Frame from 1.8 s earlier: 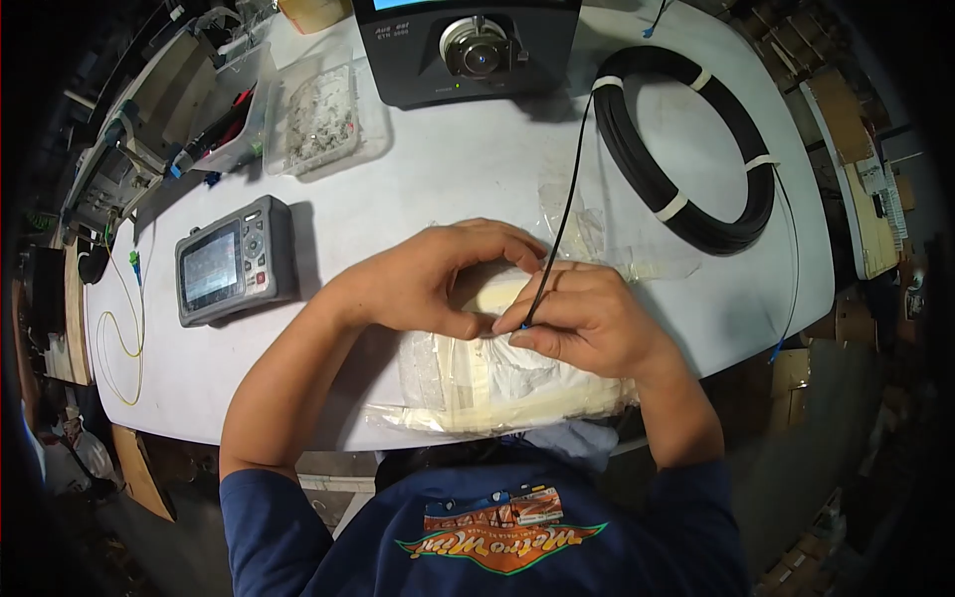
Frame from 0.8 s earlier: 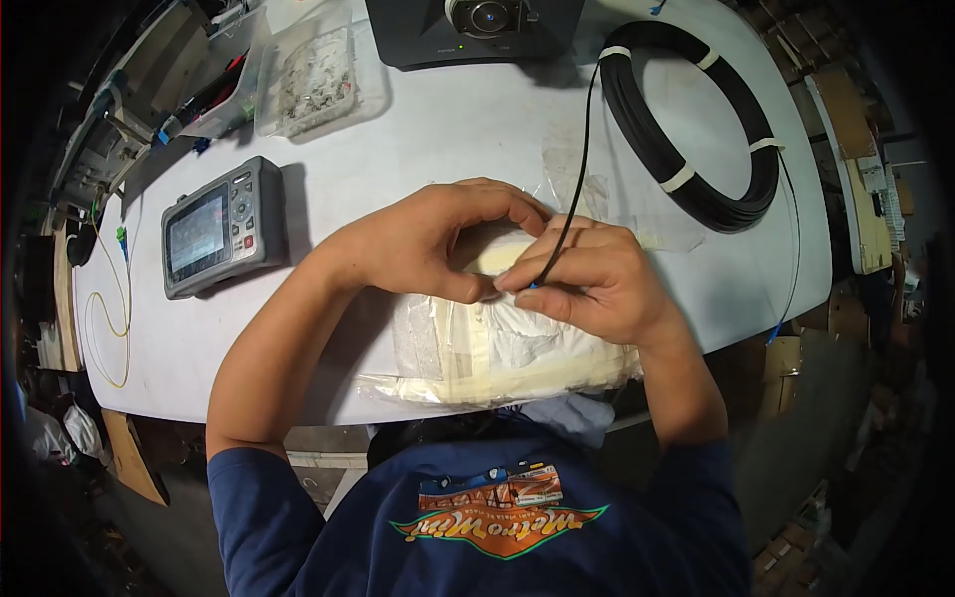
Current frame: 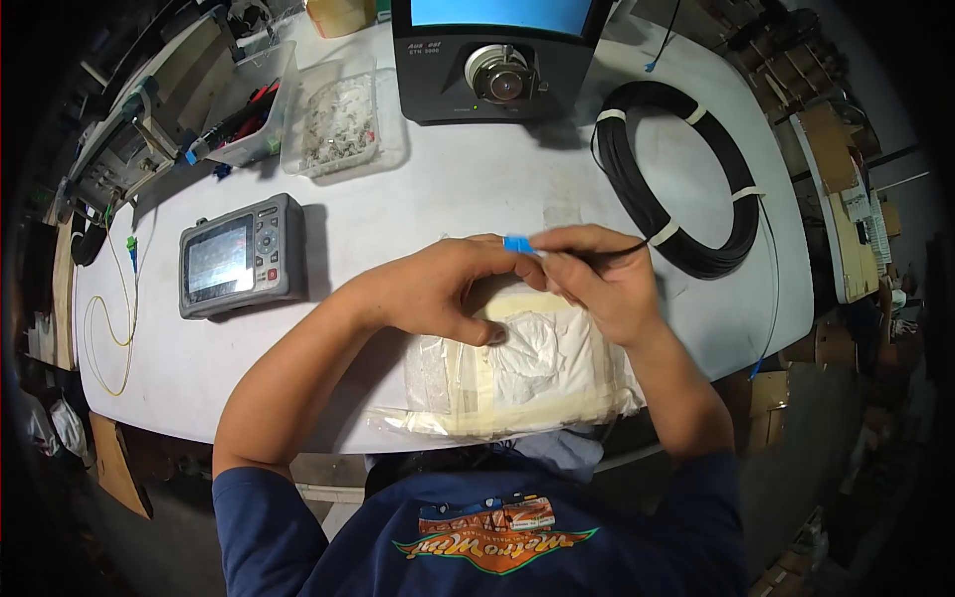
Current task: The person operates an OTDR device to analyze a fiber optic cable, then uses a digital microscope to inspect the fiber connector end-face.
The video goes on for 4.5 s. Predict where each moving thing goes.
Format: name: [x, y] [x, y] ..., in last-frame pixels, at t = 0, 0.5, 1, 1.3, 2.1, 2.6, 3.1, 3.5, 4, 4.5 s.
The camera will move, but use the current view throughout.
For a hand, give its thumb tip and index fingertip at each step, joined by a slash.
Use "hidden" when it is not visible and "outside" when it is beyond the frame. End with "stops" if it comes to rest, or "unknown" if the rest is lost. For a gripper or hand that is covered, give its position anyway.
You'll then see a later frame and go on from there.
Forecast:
blue fiber connector on black cable: [519, 245] [515, 101] [514, 95] [517, 86] stops
left hand: [497, 337]/[539, 281] [493, 334]/[536, 288] [494, 337]/[537, 290] [495, 336]/[538, 289] [495, 336]/[537, 289] [483, 205]/[488, 183] [507, 53]/[497, 48] [519, 51]/[497, 58] [501, 46]/[497, 47] [516, 47]/[502, 43]
right hand: [546, 270]/[533, 248] [523, 147]/[504, 120] [519, 140]/[506, 113] [517, 132]/[513, 105] [508, 123]/[505, 99] [482, 121]/[555, 49] [482, 98]/[530, 58] [485, 100]/[532, 59] [480, 107]/[530, 58] [478, 110]/[527, 63]

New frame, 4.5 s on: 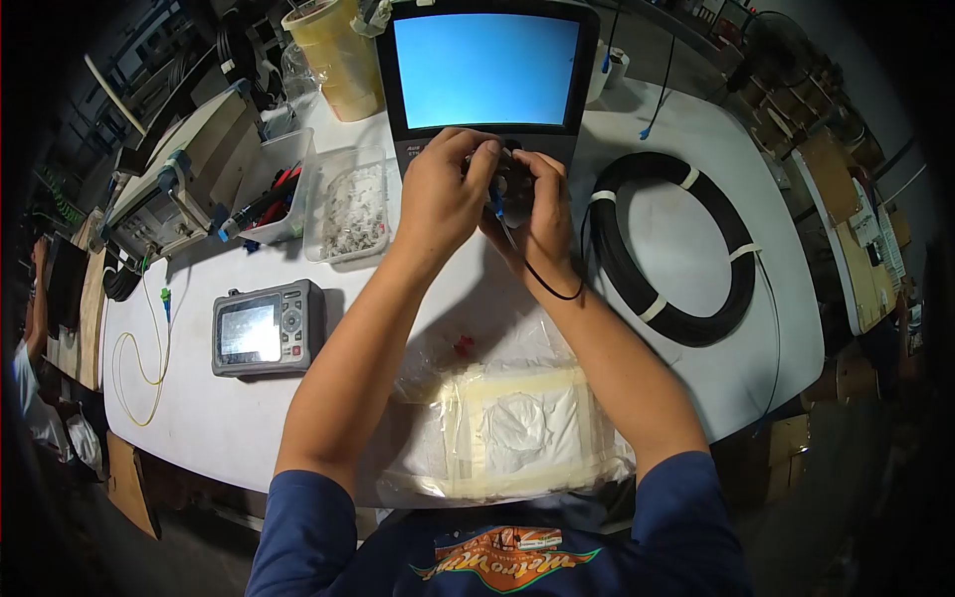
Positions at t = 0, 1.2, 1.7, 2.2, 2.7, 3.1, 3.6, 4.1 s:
left hand: [502, 146]/[491, 140] [500, 150]/[481, 153] [487, 165]/[483, 160] [473, 179]/[472, 175] [467, 175]/[464, 155] [467, 176]/[461, 153] [473, 173]/[471, 154] [476, 172]/[476, 157]
right hand: [476, 204]/[515, 157] [482, 204]/[517, 152] [491, 193]/[509, 154] [492, 191]/[498, 150] [499, 191]/[511, 160] [497, 189]/[507, 161] stops

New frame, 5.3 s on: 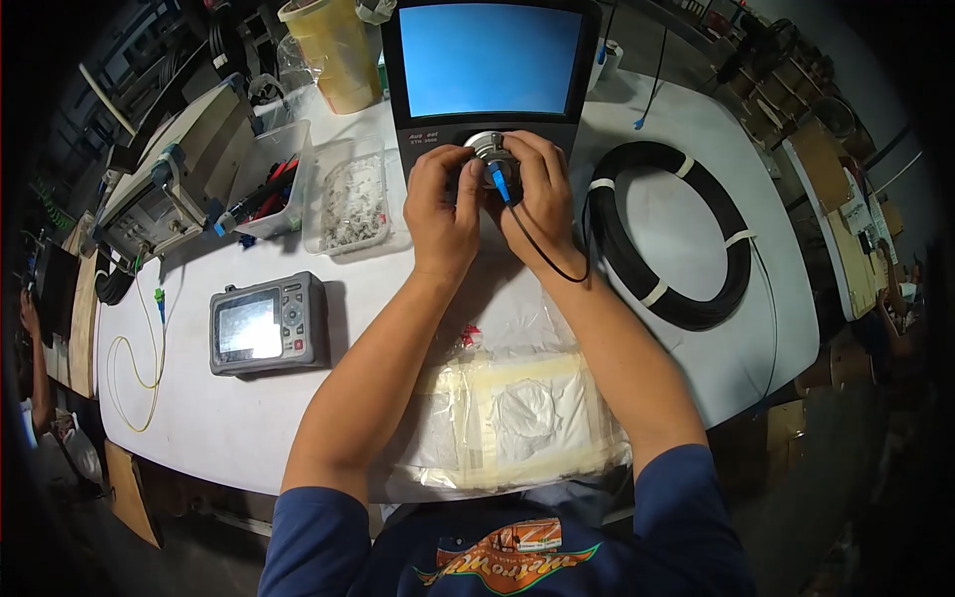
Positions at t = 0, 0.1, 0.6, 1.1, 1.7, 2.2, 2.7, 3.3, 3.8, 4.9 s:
left hand: [477, 164]/[470, 152] [472, 162]/[469, 150] [479, 159]/[483, 141] [479, 151]/[482, 134] [484, 152]/[476, 127] [476, 157]/[454, 157] [478, 157]/[476, 144] [479, 155]/[477, 131] [475, 158]/[463, 151] [626, 46]/[558, 60]
right hand: [503, 176]/[505, 137] [505, 177]/[506, 142] [489, 175]/[516, 145] [504, 178]/[513, 150] [484, 172]/[521, 147] [503, 178]/[504, 141] [505, 173]/[512, 138] [497, 176]/[516, 144] [484, 182]/[503, 144] [478, 184]/[510, 141]

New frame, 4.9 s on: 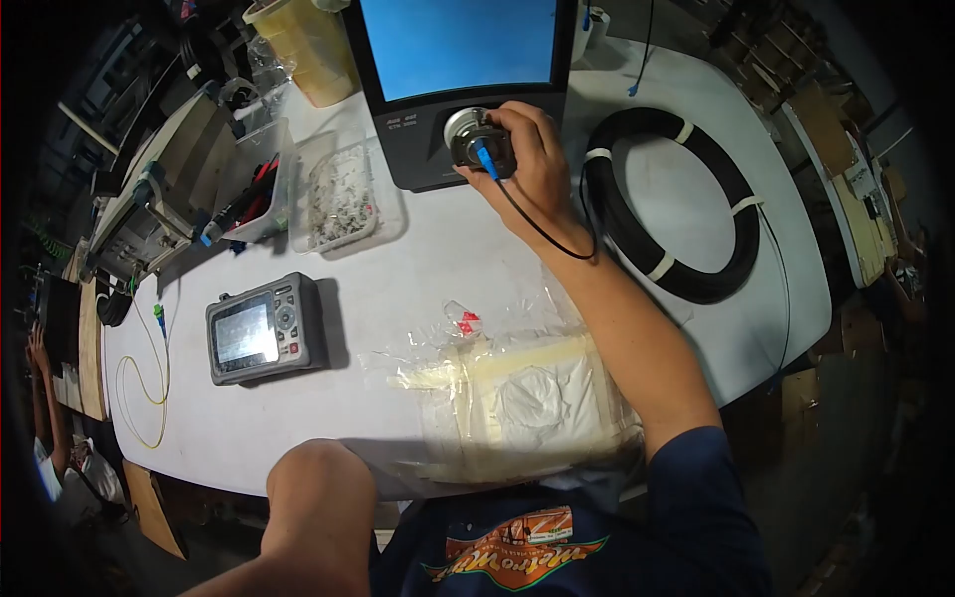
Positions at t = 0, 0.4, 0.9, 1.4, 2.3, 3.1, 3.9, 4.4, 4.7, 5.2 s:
left hand: outside/[526, 19] outside/[508, 15] [443, 121]/[442, 89] [449, 157]/[457, 128] [459, 144]/[459, 130] [461, 142]/[452, 124] [459, 145]/[461, 124] [457, 153]/[458, 118] [455, 152]/[462, 118] [457, 164]/[466, 112]
right hand: [465, 165]/[494, 116] [462, 164]/[498, 117] [456, 170]/[509, 127] [487, 161]/[491, 114] [486, 157]/[489, 115] [474, 151]/[487, 101] [489, 152]/[493, 117] stops

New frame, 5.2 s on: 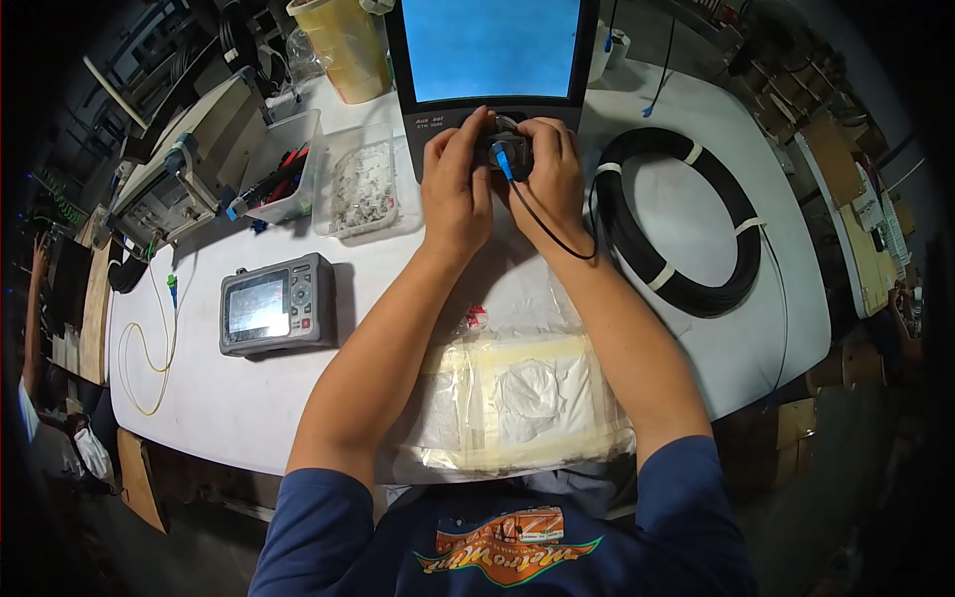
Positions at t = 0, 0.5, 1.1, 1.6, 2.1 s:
left hand: [477, 166]/[489, 118] [478, 155]/[474, 133] [469, 166]/[473, 110] [476, 157]/[476, 126] [478, 157]/[470, 136]

